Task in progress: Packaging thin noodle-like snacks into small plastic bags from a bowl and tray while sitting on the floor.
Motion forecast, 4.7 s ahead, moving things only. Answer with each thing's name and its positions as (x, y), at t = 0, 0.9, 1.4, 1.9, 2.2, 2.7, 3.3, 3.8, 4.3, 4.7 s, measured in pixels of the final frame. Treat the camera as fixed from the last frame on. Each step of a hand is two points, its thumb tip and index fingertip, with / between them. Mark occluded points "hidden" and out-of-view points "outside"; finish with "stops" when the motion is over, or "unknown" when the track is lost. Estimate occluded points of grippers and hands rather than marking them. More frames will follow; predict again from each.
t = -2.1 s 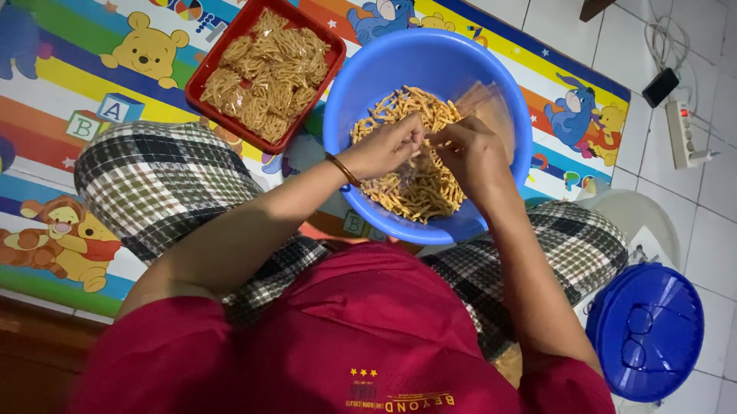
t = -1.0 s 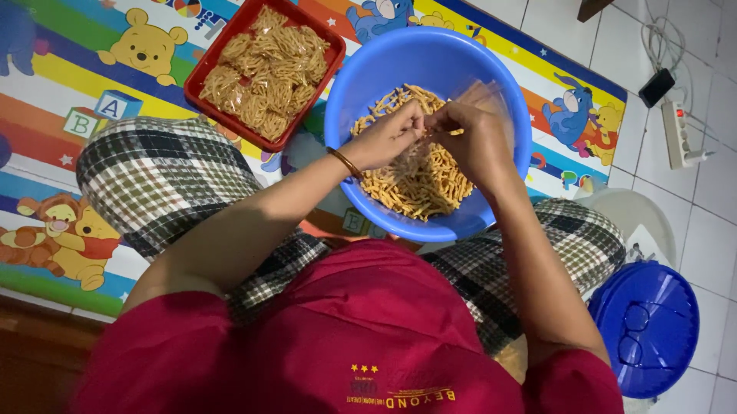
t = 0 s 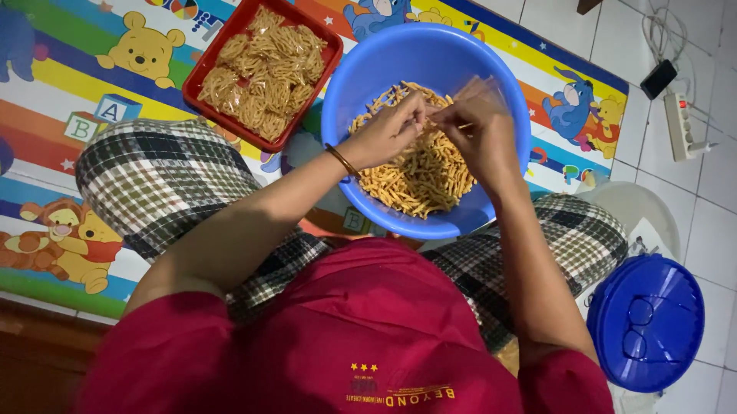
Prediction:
small clear plastic snack bag: (419, 129) (408, 117) (407, 120) (406, 125) (412, 126) (411, 127) (430, 121) (431, 124) (431, 128) (430, 130)
bunch of thin snack sticks: hidden hidden (431, 185) (471, 165) (501, 118) (455, 113) (449, 118) hidden hidden hidden
left hand: (420, 125)/(422, 123) (408, 98)/(416, 98) (408, 107)/(417, 96) (414, 132)/(416, 109) (419, 134)/(422, 113) (418, 132)/(422, 110) (418, 133)/(422, 107) (417, 139)/(423, 108) (414, 137)/(422, 111) (416, 143)/(425, 117)
right hand: (442, 130)/(437, 120) (467, 137)/(461, 133) (427, 214)/(429, 184) (470, 173)/(470, 150) (496, 123)/(509, 99) (471, 122)/(479, 103) (477, 118)/(482, 111) (473, 111)/(480, 103) (466, 124)/(467, 106) (464, 132)/(463, 113)

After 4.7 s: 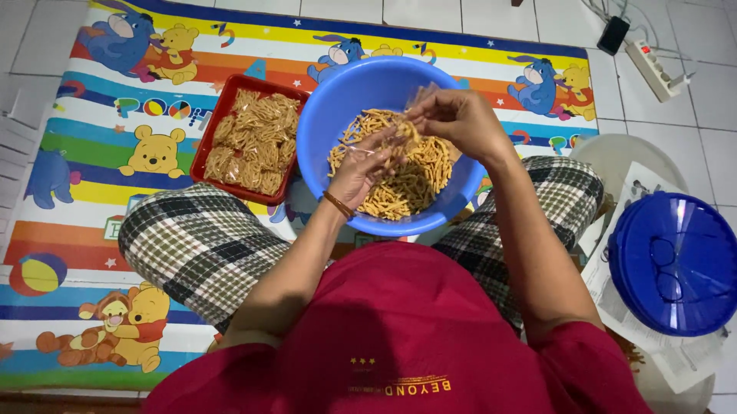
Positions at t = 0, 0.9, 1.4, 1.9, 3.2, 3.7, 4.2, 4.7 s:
small clear plastic snack bag: (395, 138) (390, 144) (389, 142) (388, 143) (371, 139) (378, 142) (371, 137) (371, 137)
left hand: (389, 152)/(390, 129) (382, 144)/(385, 128) (384, 147)/(385, 125) (388, 150)/(389, 125) (380, 153)/(374, 124) (389, 157)/(386, 129) (377, 145)/(374, 118) (378, 148)/(372, 120)
right hand: (421, 130)/(414, 115) (412, 144)/(400, 112) (410, 130)/(409, 120) (413, 123)/(407, 114) (451, 133)/(450, 125) (405, 132)/(408, 119) (415, 193)/(424, 177) (414, 194)/(415, 181)

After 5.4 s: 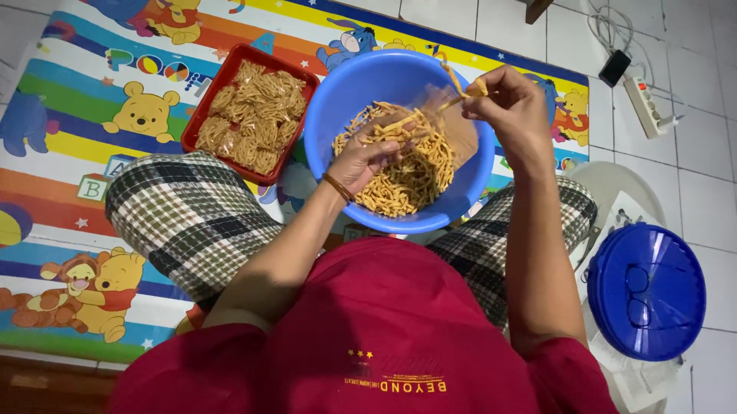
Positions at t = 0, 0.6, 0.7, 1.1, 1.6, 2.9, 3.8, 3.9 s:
small clear plastic snack bag: (394, 130) (392, 132) (394, 132) (398, 132) (398, 130) (376, 116) stops
bunch of thin snack sticks: (465, 91) (443, 111) (439, 112) (417, 113) hidden hidden hidden hidden
left hand: (393, 149)/(397, 115) (397, 144)/(399, 114) (400, 147)/(402, 116) (401, 152)/(403, 120) (395, 143)/(398, 116) (378, 128)/(384, 95) (393, 136)/(384, 113) (393, 136)/(386, 114)
right hand: (471, 102)/(477, 88) (449, 126)/(449, 114) (448, 125)/(446, 114) (430, 123)/(426, 111) (426, 108)/(427, 100) (433, 164)/(429, 157) (427, 183)/(435, 158) (427, 182)/(431, 162)

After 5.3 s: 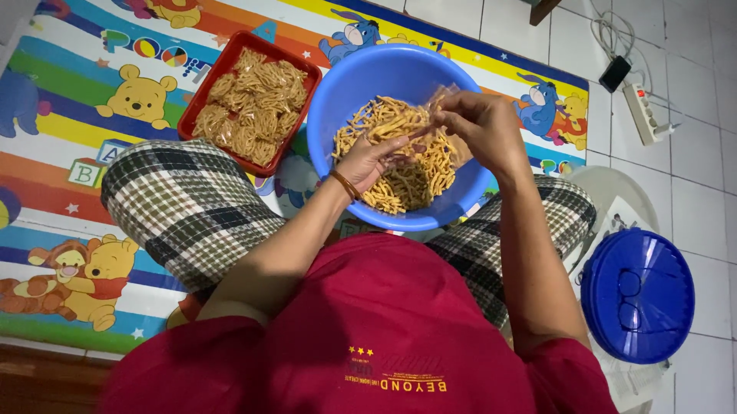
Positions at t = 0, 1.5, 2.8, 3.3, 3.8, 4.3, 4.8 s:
small clear plastic snack bag: (400, 128) (401, 124) (395, 122) (395, 132) (401, 132) (405, 131) (382, 119)
single thin snack stick: hidden hidden (407, 178) (465, 117) (475, 112) (414, 120) hidden
left hand: (407, 141)/(405, 123) (369, 105)/(421, 140) (373, 101)/(395, 97) (399, 150)/(400, 118) (403, 149)/(405, 119) (401, 146)/(399, 122) (373, 121)/(376, 101)
right hand: (436, 117)/(437, 112) (430, 124)/(423, 129) (410, 186)/(408, 177) (484, 113)/(498, 104) (485, 112)/(500, 105) (433, 126)/(451, 100) (457, 116)/(459, 104)

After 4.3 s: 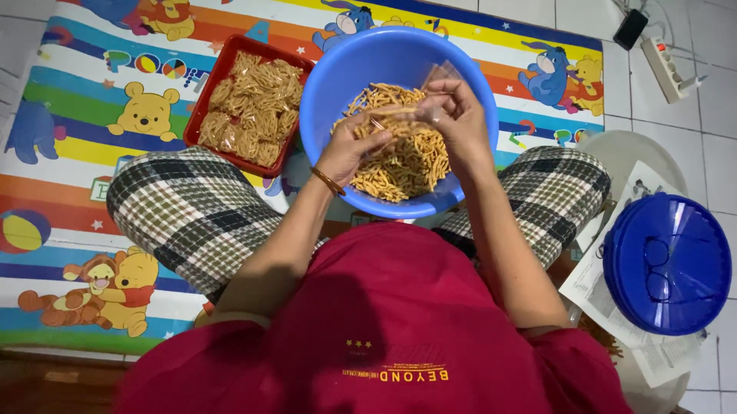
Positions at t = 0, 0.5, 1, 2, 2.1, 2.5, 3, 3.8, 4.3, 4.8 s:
small clear plastic snack bag: (390, 123) (366, 114) (364, 118) (385, 127) (386, 128) (385, 125) (373, 119) (373, 120) (378, 123) (382, 119)
left hand: (389, 139)/(384, 114) (357, 117)/(359, 97) (369, 128)/(365, 99) (390, 147)/(387, 114) (387, 146)/(387, 114) (388, 142)/(387, 110) (368, 120)/(371, 99) (361, 109)/(372, 100) (381, 131)/(380, 103) (382, 133)/(380, 107)
right hand: (416, 114)/(432, 85) (440, 101)/(441, 89) (412, 121)/(408, 93) (421, 110)/(428, 99) (435, 106)/(440, 96) (422, 116)/(428, 101) (434, 92)/(425, 73) (423, 119)/(427, 113) (439, 99)/(440, 87) (406, 98)/(416, 83)

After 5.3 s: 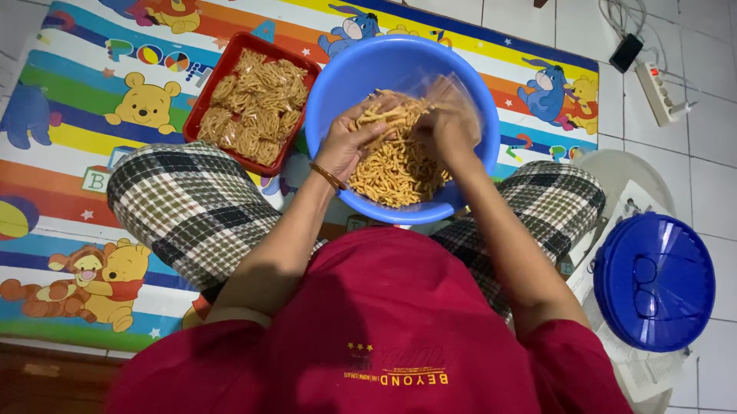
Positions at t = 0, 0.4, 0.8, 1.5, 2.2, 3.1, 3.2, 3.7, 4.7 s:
small clear plastic snack bag: (383, 120) (379, 121) (387, 124) (383, 123) (355, 99) (348, 102) (349, 101) (347, 101) (371, 103)
left hand: (384, 130)/(381, 105) (390, 136)/(384, 103) (392, 141)/(386, 107) (394, 139)/(390, 108) (362, 110)/(352, 82) (359, 111)/(344, 86) (359, 111)/(344, 86) (359, 109)/(343, 87) (377, 120)/(363, 95)
right hand: (424, 120)/(421, 125) (423, 139)/(422, 130) (450, 104)/(451, 93) (411, 115)/(406, 103) (369, 192)/(341, 154) (354, 160)/(358, 154) (354, 180)/(354, 149) (417, 171)/(395, 145) (437, 106)/(433, 95)

